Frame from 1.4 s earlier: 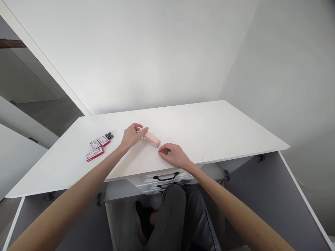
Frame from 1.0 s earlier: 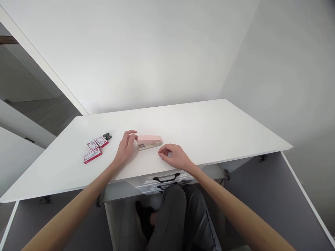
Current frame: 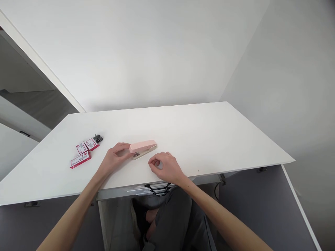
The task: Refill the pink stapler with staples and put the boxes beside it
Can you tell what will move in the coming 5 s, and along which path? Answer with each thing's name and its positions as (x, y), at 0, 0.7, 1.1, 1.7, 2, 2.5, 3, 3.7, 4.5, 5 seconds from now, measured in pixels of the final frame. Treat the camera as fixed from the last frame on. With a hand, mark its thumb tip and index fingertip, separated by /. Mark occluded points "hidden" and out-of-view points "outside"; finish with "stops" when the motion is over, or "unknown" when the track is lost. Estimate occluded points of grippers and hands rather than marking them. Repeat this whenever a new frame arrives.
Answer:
pink stapler: (143, 149) (142, 150) (141, 151) (139, 152) (138, 152) (140, 152) (141, 153) (145, 152) (144, 154) (144, 157)
left hand: (135, 153)/(134, 149) (134, 154)/(135, 152) (134, 155)/(134, 153) (134, 156)/(135, 155) (134, 156)/(136, 155) (136, 158)/(138, 157) (142, 159)/(143, 158) (147, 159)/(146, 157) (147, 160)/(145, 156) (110, 161)/(107, 153)
right hand: (152, 165)/(150, 167) (152, 165)/(149, 167) (152, 166)/(150, 167) (143, 159)/(146, 143) (138, 155)/(141, 147) (140, 154)/(144, 148) (142, 150)/(144, 147) (140, 154)/(145, 149) (142, 154)/(146, 143) (155, 144)/(153, 140)

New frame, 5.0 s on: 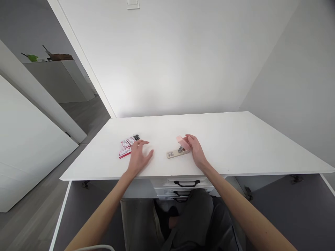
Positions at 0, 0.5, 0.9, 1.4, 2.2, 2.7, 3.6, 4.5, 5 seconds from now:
red and white staple box: (125, 153) (127, 153) (152, 160) (164, 158) (165, 159) (166, 160) (168, 156) (171, 155) (168, 159)
left hand: (152, 150)/(149, 144) (127, 157)/(121, 155) (150, 165)/(147, 158) (162, 163)/(159, 155) (163, 164)/(161, 156) (165, 166)/(162, 157) (159, 159)/(163, 155) (160, 160)/(161, 161) (162, 164)/(159, 166)
right hand: (190, 138)/(185, 136) (203, 146)/(200, 145) (188, 156)/(186, 158) (176, 161)/(172, 158) (174, 162)/(169, 158) (172, 159)/(171, 160) (177, 158)/(176, 160) (178, 156)/(179, 157) (176, 159)/(173, 152)

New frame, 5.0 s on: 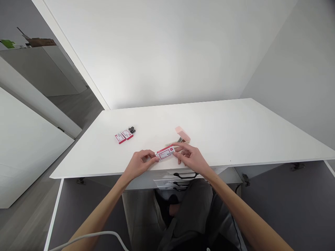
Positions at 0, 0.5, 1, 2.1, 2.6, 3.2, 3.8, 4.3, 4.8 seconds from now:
red and white staple box: (165, 153) (164, 156) (132, 147) (123, 145) stops
strip of metal staples: (159, 155) (160, 157) (160, 159) (155, 155) (156, 140) (153, 130) (158, 134) stops
left hand: (159, 158)/(156, 160) (161, 161)/(159, 161) (129, 147)/(127, 153) (156, 155)/(154, 157) (158, 140)/(157, 137) (154, 132)/(155, 129) (159, 134)/(160, 135) (161, 135)/(162, 136) (161, 136)/(162, 134)
right hand: (174, 153)/(171, 145) (173, 156)/(169, 148) (174, 156)/(171, 151) (193, 136)/(192, 137) stops

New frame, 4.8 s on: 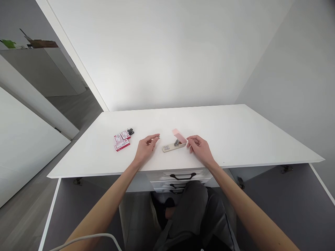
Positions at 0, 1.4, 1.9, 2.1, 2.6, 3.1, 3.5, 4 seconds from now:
left hand: (159, 138)/(160, 136) (172, 141)/(172, 140) (170, 140)/(171, 140) (170, 141)/(171, 140) (173, 142)/(173, 142) (175, 142)/(175, 140) stops
right hand: (188, 138)/(188, 141) (182, 143)/(183, 140) stops

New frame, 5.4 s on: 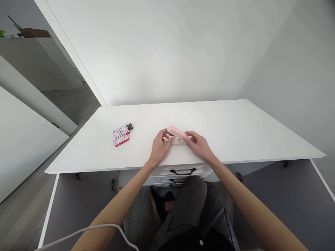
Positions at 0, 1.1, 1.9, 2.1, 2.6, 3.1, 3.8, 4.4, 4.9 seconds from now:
pink stapler: (177, 135) (178, 136) (186, 131) stops
red and white staple box: (121, 141) (121, 141) (131, 141) (151, 143) (181, 139) (184, 140) stops
red and white staple box: (117, 133) (117, 133) (117, 133) (117, 133) (117, 133) (117, 133) (122, 139) (156, 140) (172, 136)
red and white staple box: (125, 130) (125, 130) (125, 130) (125, 130) (125, 130) (126, 133) (128, 136) (163, 138) (178, 135)
left hand: (173, 138)/(170, 131) (165, 140)/(174, 131) (134, 149)/(132, 140) (151, 150)/(153, 140) (179, 148)/(181, 137) (139, 137)/(135, 127) (130, 139)/(126, 133) (164, 142)/(158, 130) (181, 140)/(175, 122)
right hand: (184, 138)/(183, 135) (183, 141)/(184, 136) (185, 139)/(189, 131) (184, 140)/(188, 132) (184, 137)/(185, 134) (189, 135)/(187, 135) stops

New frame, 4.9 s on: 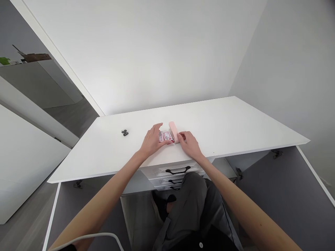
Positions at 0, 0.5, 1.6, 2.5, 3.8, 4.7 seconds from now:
pink stapler: (174, 132) (174, 132) (174, 132) (173, 132) (178, 133) (208, 125)
red and white staple box: (170, 141) (170, 141) (170, 141) (162, 140) (166, 138) (197, 131)
red and white staple box: (162, 137) (169, 139) (169, 139) (166, 139) (170, 137) (200, 131)
red and white staple box: (167, 136) (169, 135) (169, 135) (165, 135) (170, 133) (200, 127)
left hand: (171, 141)/(165, 125) (161, 129)/(159, 127) (166, 132)/(164, 130) (143, 139)/(144, 139) (139, 138)/(141, 137) (140, 138)/(141, 137)
right hand: (179, 134)/(178, 137) (178, 135)/(178, 137) (177, 135)/(178, 138) (164, 145)/(173, 126) (148, 141)/(156, 131) (179, 131)/(185, 124)

